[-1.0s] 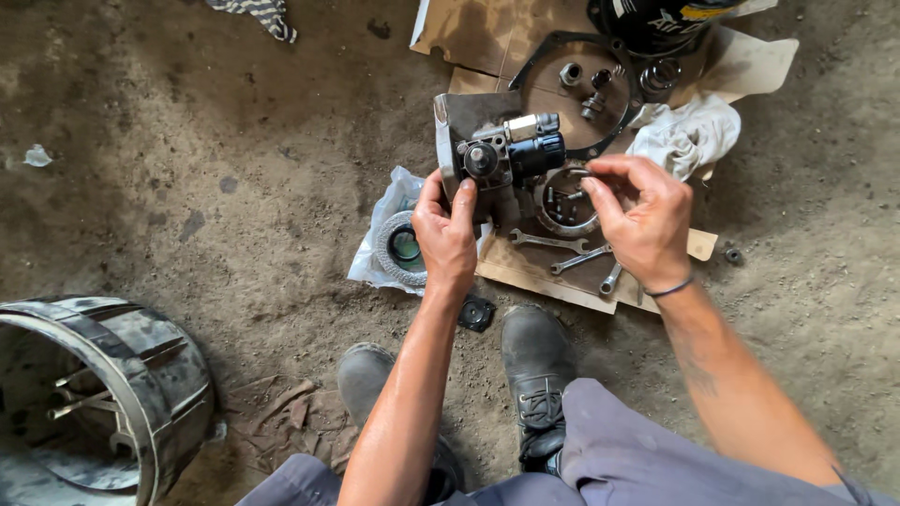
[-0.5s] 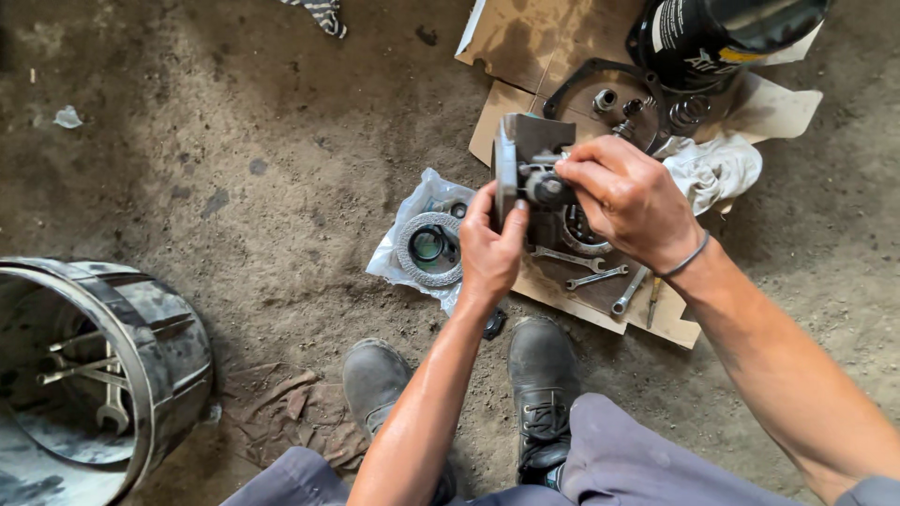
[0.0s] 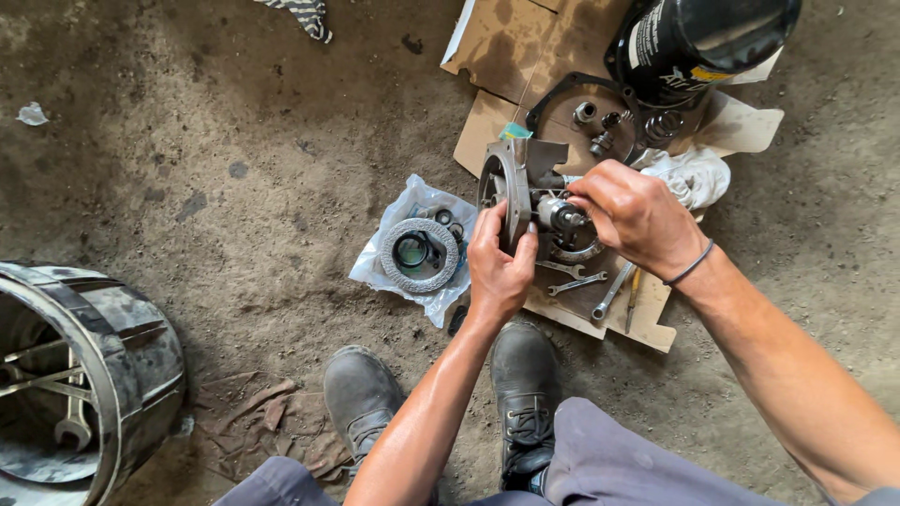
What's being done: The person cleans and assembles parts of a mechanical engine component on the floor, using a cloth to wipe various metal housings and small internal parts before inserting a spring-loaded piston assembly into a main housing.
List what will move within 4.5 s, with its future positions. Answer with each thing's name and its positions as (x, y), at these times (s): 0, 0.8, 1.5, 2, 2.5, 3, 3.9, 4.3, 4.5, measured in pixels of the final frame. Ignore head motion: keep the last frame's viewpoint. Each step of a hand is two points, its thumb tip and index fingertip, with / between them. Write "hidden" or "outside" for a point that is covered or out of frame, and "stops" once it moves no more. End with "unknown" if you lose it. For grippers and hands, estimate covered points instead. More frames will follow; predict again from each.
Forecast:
grey metal housing with valve fittings: (523, 197) (531, 199) (535, 194) (544, 197) (546, 202) stops
small thin metal pin: (554, 191) (577, 200) hidden hidden hidden (581, 208) stops
left hand: (529, 231)/(513, 201) (546, 241)/(530, 207) (551, 225)/(532, 199) (560, 235)/(544, 204) (559, 249)/(545, 213) stops
right hand: (577, 203)/(574, 191) (591, 196)/(599, 226) (586, 193)/(601, 219) (590, 200)/(597, 218) (595, 205)/(608, 230) stops

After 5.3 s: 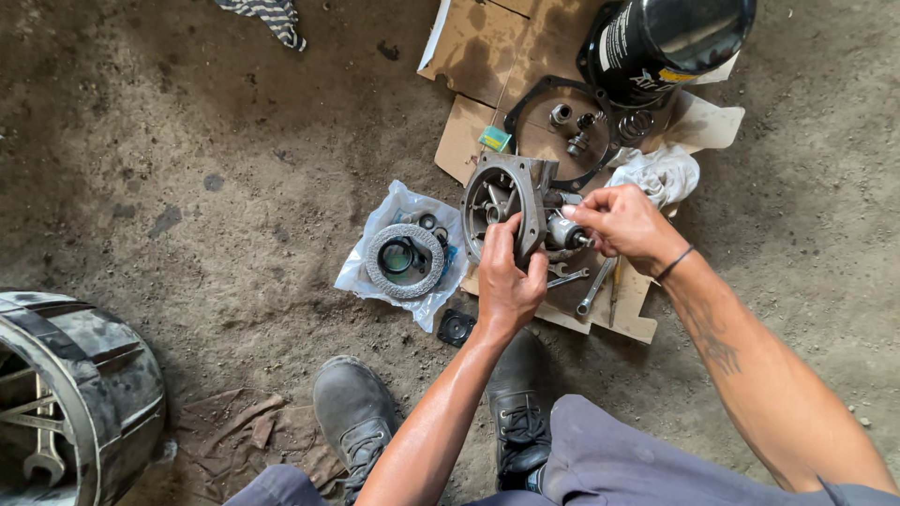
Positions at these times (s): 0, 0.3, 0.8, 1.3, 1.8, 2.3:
grey metal housing with valve fittings: (516, 209) (521, 206) (525, 196) (502, 192) (510, 196) (531, 214)
left hand: (537, 248)/(522, 214) (540, 247)/(525, 211) (534, 248)/(519, 214) (514, 232)/(495, 208) (527, 237)/(509, 208) (542, 264)/(530, 228)

